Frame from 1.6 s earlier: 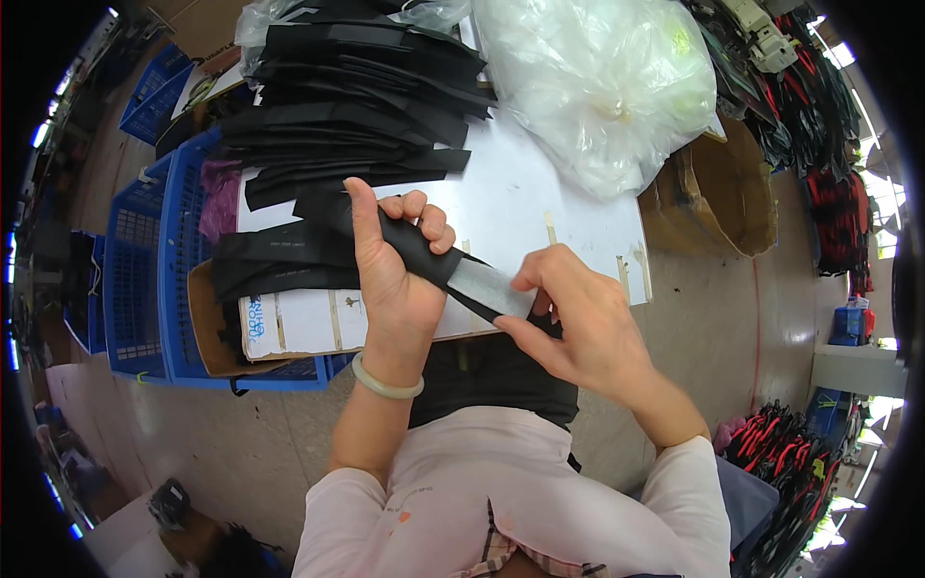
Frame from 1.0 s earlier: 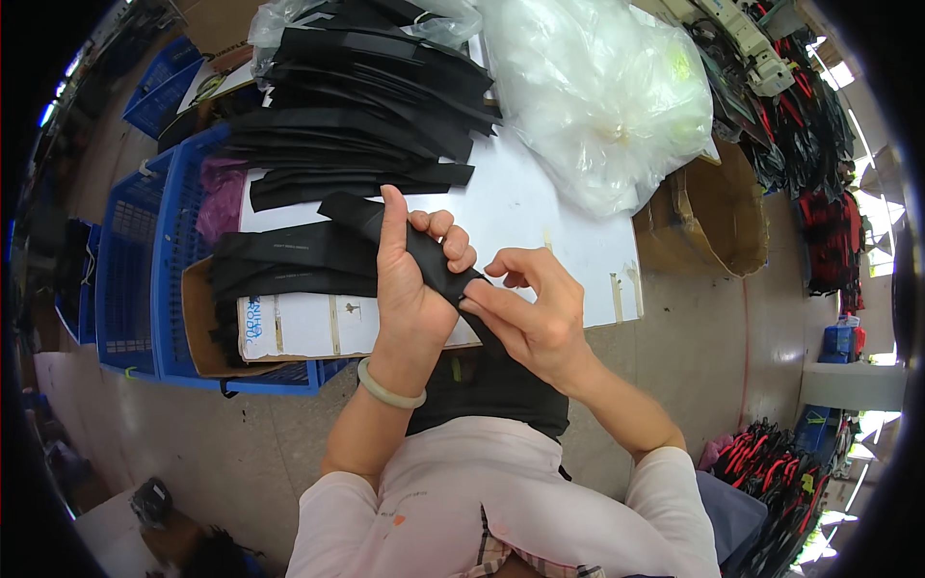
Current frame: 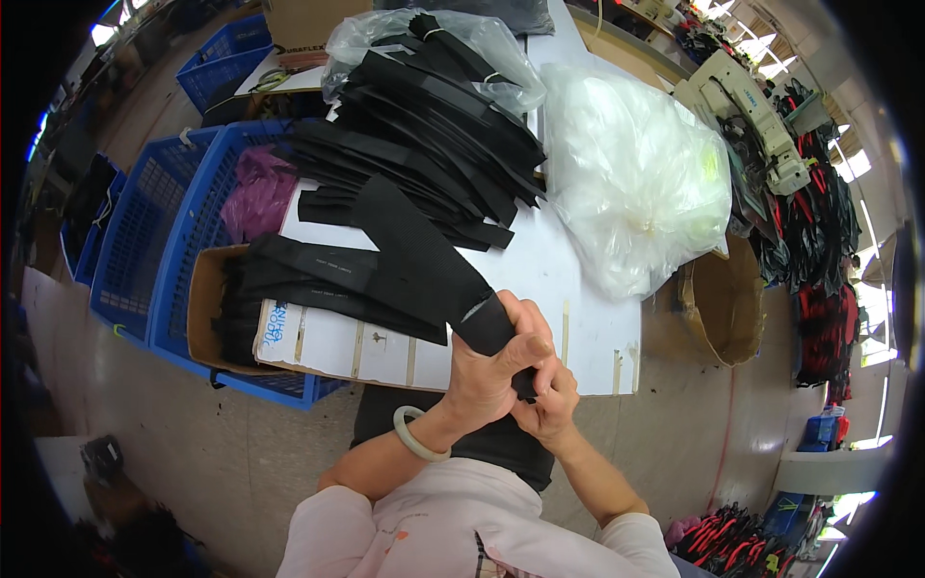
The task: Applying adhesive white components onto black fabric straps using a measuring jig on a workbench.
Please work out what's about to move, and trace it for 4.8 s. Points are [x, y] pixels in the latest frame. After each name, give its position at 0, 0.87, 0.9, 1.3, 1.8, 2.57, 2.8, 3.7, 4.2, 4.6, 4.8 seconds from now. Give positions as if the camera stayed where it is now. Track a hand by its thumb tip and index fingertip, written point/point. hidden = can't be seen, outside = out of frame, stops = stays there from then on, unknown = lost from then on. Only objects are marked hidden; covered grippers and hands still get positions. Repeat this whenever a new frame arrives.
black fabric strap: [484, 321] [496, 309] [499, 308] [553, 337] [537, 365] [522, 369] [520, 368] [521, 372] [534, 368] [526, 368] [523, 370]
left hand: [544, 343]/[525, 348] [485, 263]/[529, 291] [489, 266]/[534, 287] [508, 379]/[510, 363] [515, 397]/[539, 371] [521, 400]/[547, 373] [525, 398]/[549, 374] [535, 406]/[556, 379] [517, 398]/[547, 375] [510, 393]/[547, 372] [522, 397]/[547, 374]
right hand: [501, 388]/[518, 384] [529, 353]/[532, 344] [532, 352]/[536, 344] [568, 354]/[575, 344] [559, 401]/[567, 375] [562, 396]/[566, 376] [565, 396]/[569, 378] [457, 363]/[465, 347] [591, 370]/[602, 358] [595, 372]/[611, 368] [599, 373]/[615, 369]

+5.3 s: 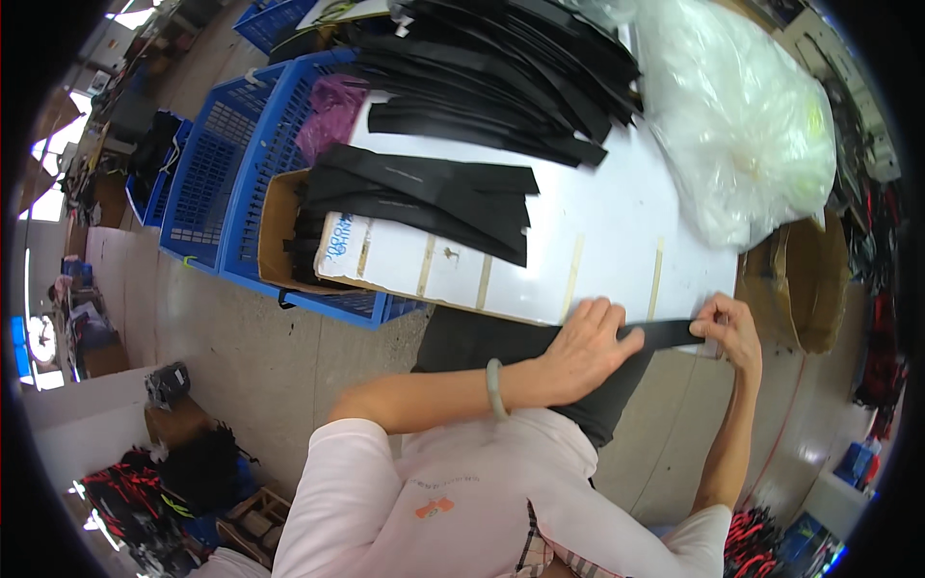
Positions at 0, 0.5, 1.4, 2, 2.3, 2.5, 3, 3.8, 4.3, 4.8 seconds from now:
black fabric strap: [622, 338] [396, 194] [398, 179] hidden hidden hidden hidden hidden hidden hidden
black fabric strap: hidden hidden [492, 151] [423, 214] [425, 206] [433, 216] [489, 156] [584, 177] [579, 226] [548, 240]
black fabric strap: hidden hidden [520, 107] [506, 153] [529, 141] [528, 142] [538, 151] stops
left hand: [615, 352]/[636, 336] [433, 219]/[436, 182] [490, 120]/[498, 103] [418, 196]/[437, 184] [418, 186]/[434, 175] [412, 189]/[428, 179] [488, 129]/[515, 117] [580, 124]/[605, 153] [610, 172]/[598, 214] [566, 187]/[565, 233]
right hand: [697, 333]/[709, 329] [587, 233]/[589, 216] [550, 122]/[555, 118] [488, 148]/[483, 136] [480, 142]/[491, 122] [487, 133]/[488, 123] [530, 218]/[539, 230] [608, 250]/[630, 230] [591, 292]/[603, 279] [702, 206]/[700, 205]

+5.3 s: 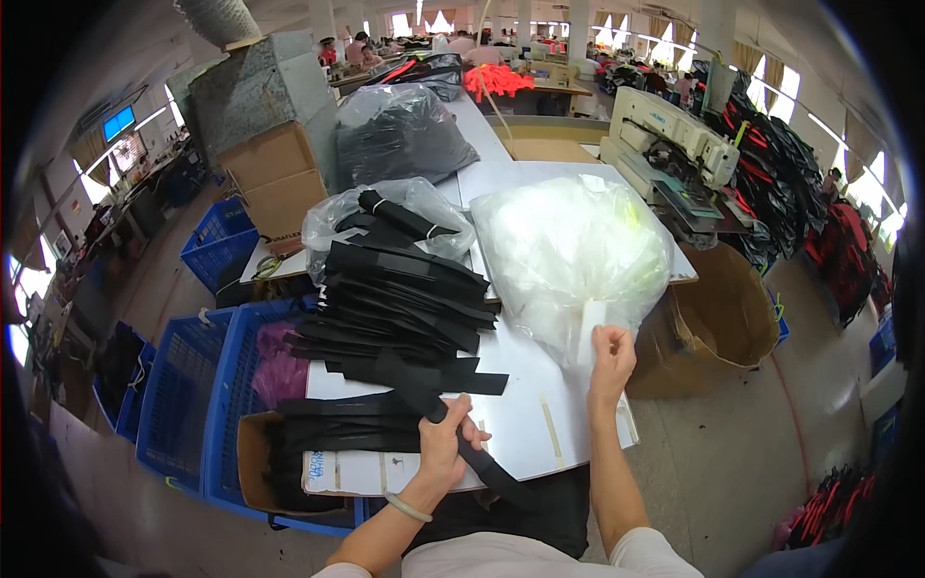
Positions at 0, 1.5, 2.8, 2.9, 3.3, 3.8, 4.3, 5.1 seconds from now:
black fabric strap: [449, 429] [426, 419] [447, 429] [444, 428] [442, 432] [460, 428] [491, 407] [527, 449]
white rectangular insert: [591, 332] [480, 446] [470, 442] [464, 443] hidden hidden hidden hidden
left hand: [467, 397]/[472, 411] [383, 357]/[410, 376] [406, 376]/[430, 398] [400, 376]/[425, 398] [393, 379]/[420, 398] [450, 410]/[490, 417] [486, 425]/[494, 406] [521, 488]/[532, 449]
right hand: [595, 333]/[595, 342] [484, 458]/[496, 446] [481, 463]/[486, 449] [479, 470]/[480, 452] [472, 473]/[471, 454] [498, 476]/[497, 460] [533, 434]/[539, 423] [577, 457]/[577, 439]

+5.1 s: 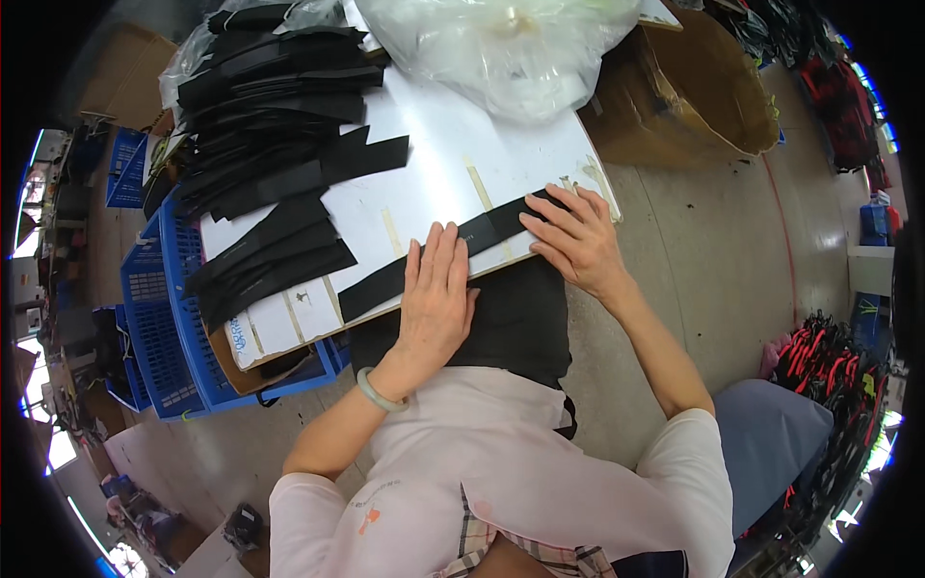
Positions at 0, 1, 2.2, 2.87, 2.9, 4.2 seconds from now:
left hand: [468, 297]/[467, 243] [480, 290]/[486, 244] unknown
right hand: [536, 247]/[530, 220] [535, 259]/[533, 234] [536, 258]/[534, 232] [458, 271]/[453, 252] [429, 277]/[423, 257] [543, 219]/[555, 202]

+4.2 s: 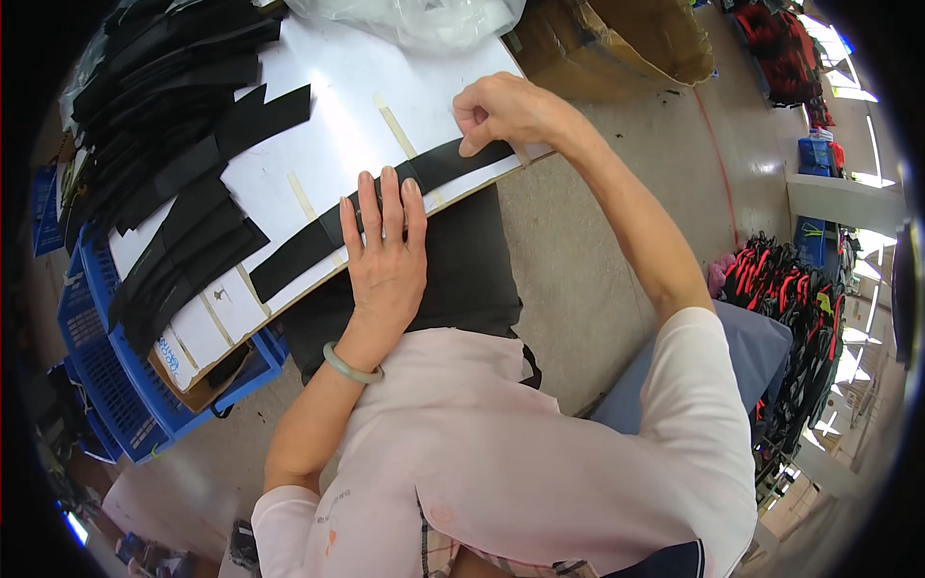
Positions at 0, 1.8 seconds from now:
black fabric strap: [376, 198] [161, 272]
left hand: [407, 234]/[408, 184] [197, 258]/[171, 244]
right hand: [470, 150]/[482, 131] [229, 152]/[217, 139]

